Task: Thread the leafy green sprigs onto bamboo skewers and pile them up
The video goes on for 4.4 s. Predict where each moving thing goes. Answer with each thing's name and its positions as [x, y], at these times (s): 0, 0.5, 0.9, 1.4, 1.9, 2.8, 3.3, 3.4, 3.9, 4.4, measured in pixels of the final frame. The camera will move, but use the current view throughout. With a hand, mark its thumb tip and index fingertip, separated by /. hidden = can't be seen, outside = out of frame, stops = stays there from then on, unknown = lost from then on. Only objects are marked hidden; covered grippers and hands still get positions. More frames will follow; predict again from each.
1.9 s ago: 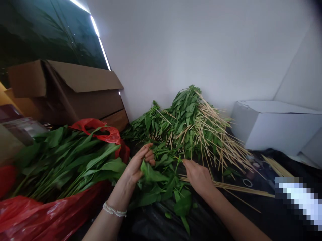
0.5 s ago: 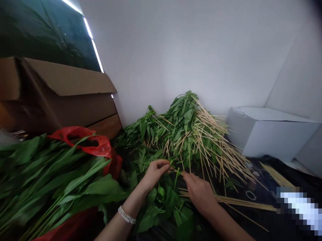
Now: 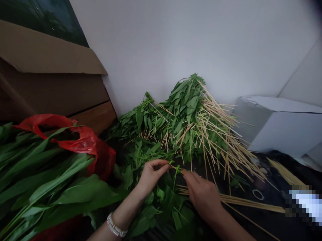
bamboo skewer with leafy sprigs: [178, 169] [178, 170] [177, 171] [177, 174] [177, 176] [166, 197] [164, 198] [165, 196] [175, 175] [178, 171]
leafy green sprig: [165, 171] [166, 173] [166, 173] [167, 178] [168, 180] hidden hidden hidden hidden hidden
leafy green sprig: hidden hidden hidden hidden hidden hidden [173, 176] [169, 167] [168, 172] [166, 166]
left hand: [172, 166]/[170, 164] [172, 168]/[172, 166] [173, 168]/[171, 167] [174, 173]/[172, 171] [174, 175]/[172, 174] [166, 164]/[169, 162] [174, 176]/[174, 174] [171, 170]/[172, 170] [167, 175]/[177, 163] [170, 166]/[173, 160]
right hand: [189, 178]/[182, 171] [188, 179]/[181, 172] [188, 180]/[181, 172] [190, 184]/[180, 175] [191, 186]/[180, 177] [177, 203]/[170, 196] [175, 206]/[167, 198] [176, 204]/[169, 196] [187, 183]/[180, 175] [188, 180]/[182, 174]

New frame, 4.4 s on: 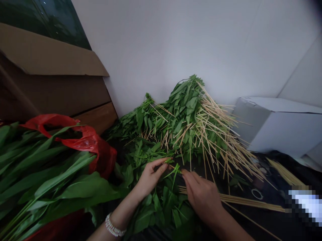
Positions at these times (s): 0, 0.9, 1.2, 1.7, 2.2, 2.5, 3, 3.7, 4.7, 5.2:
bamboo skewer with leafy sprigs: [177, 169] [177, 169] [176, 169] [176, 172] [177, 174] [185, 181] [169, 187] [176, 171] stops
leafy green sprig: [165, 165] [166, 167] [166, 167] [168, 171] hidden hidden hidden hidden hidden hidden
left hand: [169, 165]/[172, 159] [170, 164]/[172, 163] [170, 165]/[171, 164] [171, 169]/[172, 167] [157, 154]/[163, 158] [153, 152]/[157, 152] [164, 173]/[168, 154] [164, 163]/[166, 158] [170, 166]/[170, 164] [170, 167]/[170, 166]
right hand: [187, 178]/[181, 172] [187, 178]/[181, 171] [186, 178]/[181, 172] [187, 180]/[180, 173] [189, 181]/[183, 176] [194, 187]/[189, 181] [181, 193]/[174, 186] [188, 180]/[182, 175] [187, 180]/[181, 171] [188, 179]/[181, 171]

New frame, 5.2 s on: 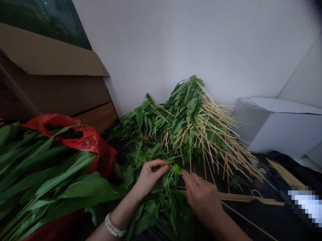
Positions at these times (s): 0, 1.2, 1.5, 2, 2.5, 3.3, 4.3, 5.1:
left hand: [170, 167]/[170, 166] [167, 165]/[168, 166] [163, 158]/[166, 156] [167, 162]/[171, 161] [169, 167]/[168, 162] [171, 167]/[170, 163] stops

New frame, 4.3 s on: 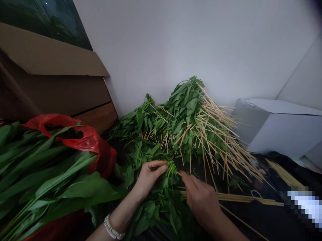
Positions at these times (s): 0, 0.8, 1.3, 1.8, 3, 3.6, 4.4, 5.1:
bamboo skewer with leafy sprigs: [174, 169] [173, 171] [173, 171] [175, 172] [172, 177] [177, 169] stops
leafy green sprig: hidden hidden hidden hidden [167, 140] [162, 167] [162, 167] [164, 171]
left hand: [170, 166]/[169, 163] [170, 166]/[170, 164] [171, 167]/[171, 166] [171, 167]/[173, 168] [161, 120]/[163, 120] [168, 158]/[169, 158] [168, 160]/[169, 160] [171, 164]/[170, 165]
right hand: [189, 182]/[180, 173] [189, 183]/[180, 174] [190, 184]/[180, 174] [187, 183]/[179, 175] [186, 186]/[177, 180] [191, 178]/[182, 172] stops

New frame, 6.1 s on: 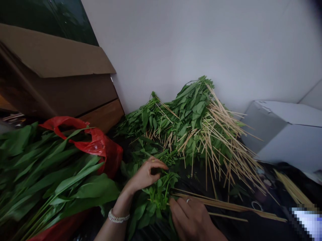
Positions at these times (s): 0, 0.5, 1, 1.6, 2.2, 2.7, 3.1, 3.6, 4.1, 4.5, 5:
bamboo skewer with leafy sprigs: [161, 199] [175, 177] [177, 175] [177, 175] [176, 177] [164, 201] [160, 207] [164, 197] [175, 176] [174, 177] [169, 186]
leafy green sprig: [164, 171] [163, 157] [165, 168] [165, 169] [166, 174] hidden hidden hidden hidden hidden hidden
leafy green sprig: hidden hidden hidden hidden hidden hidden hidden [159, 174] [147, 165] [149, 167] hidden
left hand: [161, 174]/[169, 170] [160, 158]/[162, 152] [168, 166]/[169, 164] [169, 168]/[168, 164] [170, 172]/[169, 169] [149, 151]/[157, 156] [165, 164]/[168, 165] [165, 180]/[166, 178] [145, 151]/[145, 150] [148, 152]/[149, 152] [166, 152]/[170, 152]
right hand: [174, 211]/[168, 204] [187, 190]/[181, 180] [188, 187]/[182, 179] [189, 187]/[182, 179] [190, 189]/[181, 182] [177, 209]/[172, 206] [174, 214]/[169, 210] [178, 208]/[172, 201] [188, 189]/[182, 180] [186, 189]/[180, 182] [183, 196]/[176, 187]

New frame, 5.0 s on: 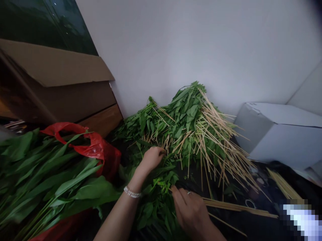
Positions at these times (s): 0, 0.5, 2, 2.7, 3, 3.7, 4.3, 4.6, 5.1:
bamboo skewer with leafy sprigs: [165, 186] [164, 186] [166, 184] [170, 178] [170, 178] [173, 173] stops
leafy green sprig: hidden hidden [151, 150] [144, 159] hidden hidden hidden hidden hidden
leafy green sprig: hidden hidden hidden hidden [151, 163] [160, 166] [162, 169] [161, 170] [163, 173]
left hand: [163, 154]/[167, 154] [171, 154]/[166, 157] [151, 151]/[151, 159] [146, 161]/[149, 156] [151, 163]/[154, 161] [164, 162]/[165, 163] [166, 166]/[168, 164] [166, 167]/[168, 167] [167, 170]/[166, 171]
right hand: [178, 196]/[171, 187] [178, 196]/[170, 188] [178, 194]/[171, 187] [181, 188]/[176, 182] [182, 188]/[176, 182] [184, 184]/[180, 178] [185, 184]/[180, 178] stops

